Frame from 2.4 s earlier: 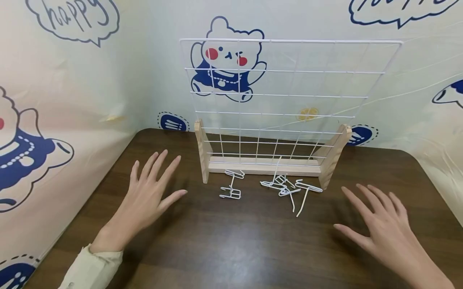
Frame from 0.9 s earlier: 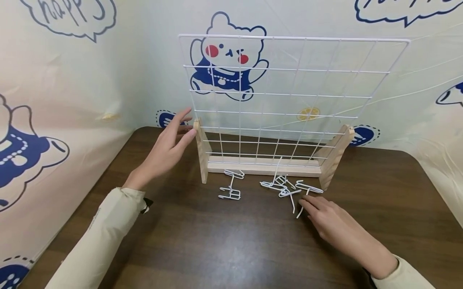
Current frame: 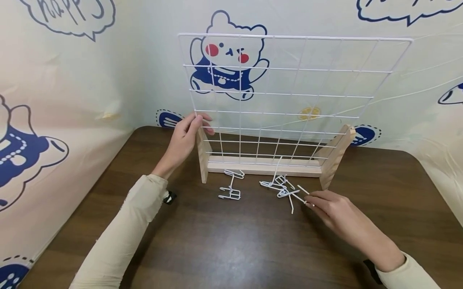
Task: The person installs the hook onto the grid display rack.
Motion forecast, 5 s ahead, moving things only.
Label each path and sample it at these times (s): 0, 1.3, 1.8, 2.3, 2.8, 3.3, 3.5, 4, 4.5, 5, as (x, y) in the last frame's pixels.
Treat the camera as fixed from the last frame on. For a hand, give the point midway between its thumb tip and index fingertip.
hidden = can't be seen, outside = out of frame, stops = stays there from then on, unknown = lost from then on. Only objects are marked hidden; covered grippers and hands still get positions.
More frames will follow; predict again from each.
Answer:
white wire hook: (302, 196) (319, 186) (330, 170) (339, 155) (353, 133) (362, 111) (367, 98) (373, 78) (365, 90) (363, 91)
right hand: (301, 205) (312, 193) (325, 182) (332, 165) (344, 142) (354, 116) (358, 102) (367, 77) (359, 99) (349, 132)

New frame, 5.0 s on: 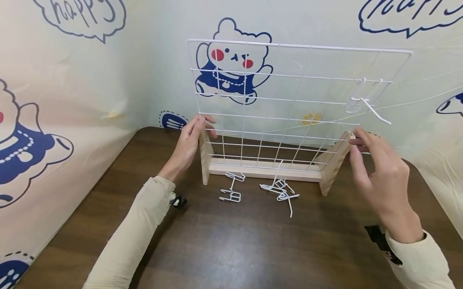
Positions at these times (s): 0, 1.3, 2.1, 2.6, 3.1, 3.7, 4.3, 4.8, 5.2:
right hand: (350, 138) (294, 172) (283, 209) (295, 206) (295, 209) (297, 200) (294, 200) (292, 192) (282, 202)

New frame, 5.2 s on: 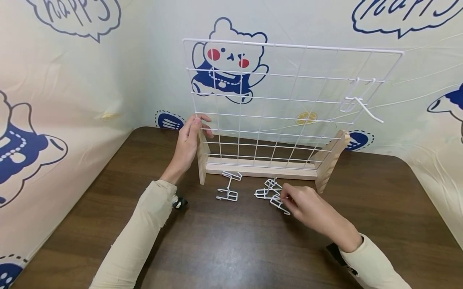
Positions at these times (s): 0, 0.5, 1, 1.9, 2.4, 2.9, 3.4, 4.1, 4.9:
white wire hook: (279, 202) (273, 213) (281, 206) (285, 202) (284, 210) (281, 203) (282, 205) (277, 201) (297, 181)
right hand: (278, 201) (267, 213) (269, 199) (281, 197) (278, 201) (274, 200) (274, 197) (271, 198) (293, 187)

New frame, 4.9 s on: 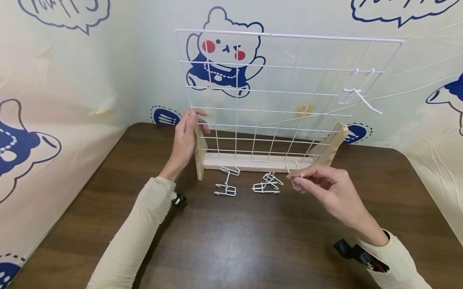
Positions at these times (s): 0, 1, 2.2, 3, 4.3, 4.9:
white wire hook: (295, 176) (303, 128) (308, 77) (303, 83) stops
white wire hook: (263, 187) (263, 187) (263, 187) (263, 187) (263, 189) (262, 198)
right hand: (290, 182) (296, 140) (300, 82) (299, 97) (258, 185) (255, 192)

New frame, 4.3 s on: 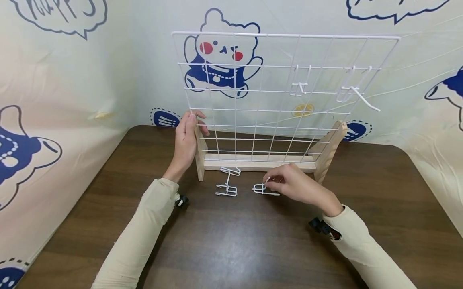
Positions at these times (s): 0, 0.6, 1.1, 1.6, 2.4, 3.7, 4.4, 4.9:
white wire hook: (263, 189) (262, 197) (259, 202) (256, 199) (258, 188) (258, 165) (250, 158) (246, 147)
right hand: (258, 185) (255, 192) (254, 196) (251, 195) (254, 186) (258, 160) (248, 153) (246, 142)

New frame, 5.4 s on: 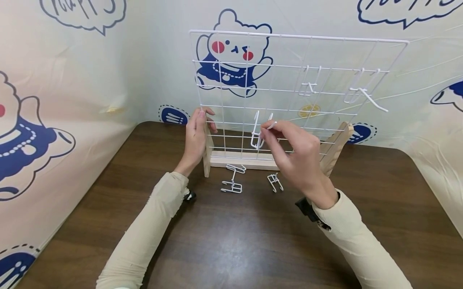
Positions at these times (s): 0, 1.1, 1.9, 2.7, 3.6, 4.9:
white wire hook: (260, 132) (263, 99) (261, 80) (256, 85) stops
right hand: (256, 131) (257, 99) (253, 83) (258, 125) (269, 166) (269, 183)

